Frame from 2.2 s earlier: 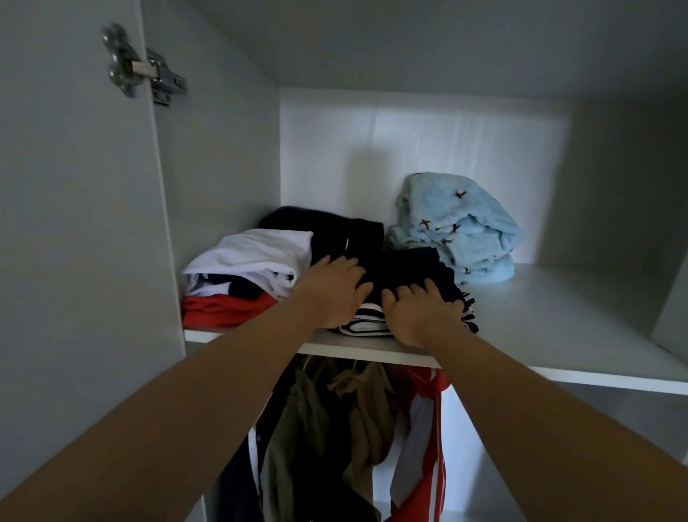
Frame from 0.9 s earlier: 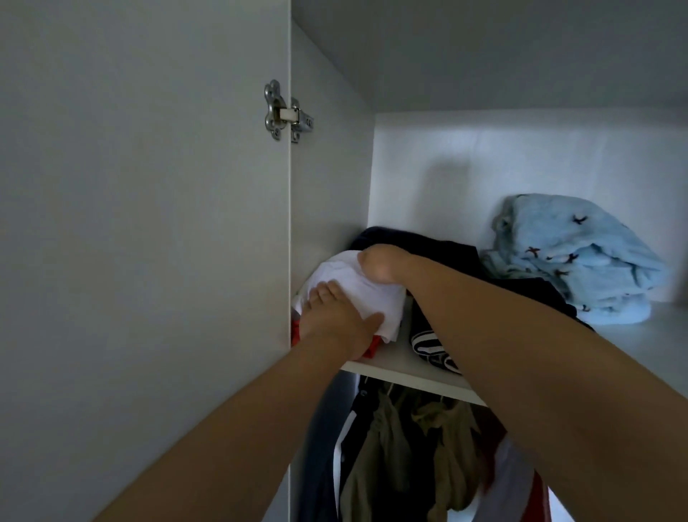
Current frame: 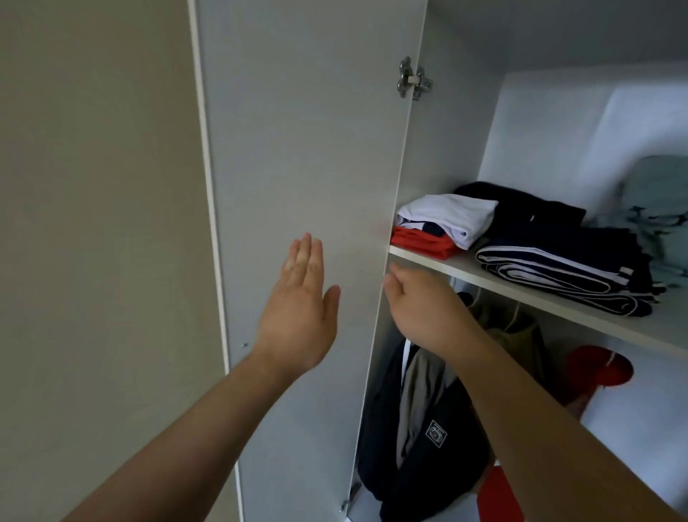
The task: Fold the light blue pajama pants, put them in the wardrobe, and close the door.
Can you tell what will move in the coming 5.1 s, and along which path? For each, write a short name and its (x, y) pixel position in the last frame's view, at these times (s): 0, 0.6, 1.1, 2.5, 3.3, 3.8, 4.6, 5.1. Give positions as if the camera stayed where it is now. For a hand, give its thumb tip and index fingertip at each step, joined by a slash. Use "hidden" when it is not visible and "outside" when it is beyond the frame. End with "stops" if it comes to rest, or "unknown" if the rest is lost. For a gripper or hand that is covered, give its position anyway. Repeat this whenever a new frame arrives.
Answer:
red and white track jacket: (559, 420) (559, 420) (538, 452) outside (656, 487) stops
khaki and black hooded jacket: (462, 420) (462, 420) (466, 418) (586, 497) (521, 434) (513, 425) (567, 448) (545, 478)
khaki trousers: (421, 387) (421, 387) (421, 387) (421, 387) (445, 388) (469, 401) (483, 394) (483, 394)
black trousers with white stripe: (385, 414) (385, 414) (385, 414) (385, 414) (385, 414) (385, 414) (462, 344) (449, 347)
left hand: (331, 282)/(311, 236) (359, 360)/(359, 333) (483, 377)/(470, 368) (597, 439)/(585, 398) (450, 349)/(444, 331) (489, 376)/(488, 362) (482, 375)/(478, 370) (415, 355)/(409, 347)
right hand: (390, 274)/(385, 283) (402, 337)/(401, 356) (572, 395)/(589, 415) outside (538, 379)/(550, 411) (521, 365)/(535, 401) (567, 419)/(566, 423) (452, 375)/(456, 381)

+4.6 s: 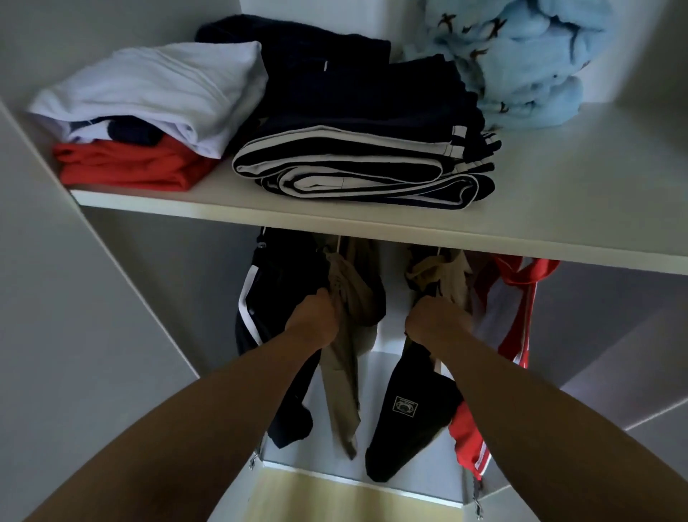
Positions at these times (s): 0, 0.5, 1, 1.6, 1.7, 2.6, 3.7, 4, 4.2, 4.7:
white wardrobe door: (65, 334) (65, 334) (65, 334) outside outside (82, 333) hidden hidden hidden hidden
white wardrobe door: (667, 436) (667, 436) (667, 436) (667, 436) (667, 436) (667, 436) (667, 436) (667, 436) outside outside
khaki and black hooded jacket: (428, 355) (420, 461) stops
black trousers with white stripe: (279, 312) (259, 337) (126, 457) (126, 457) (126, 457) hidden hidden hidden hidden hidden
left hand: (330, 311)/(324, 304) (213, 368)/(206, 349) outside unknown
right hand: (422, 321)/(422, 330) (283, 358)/(288, 370) (51, 473)/(23, 513) outside outside outside/(429, 503) outside unknown

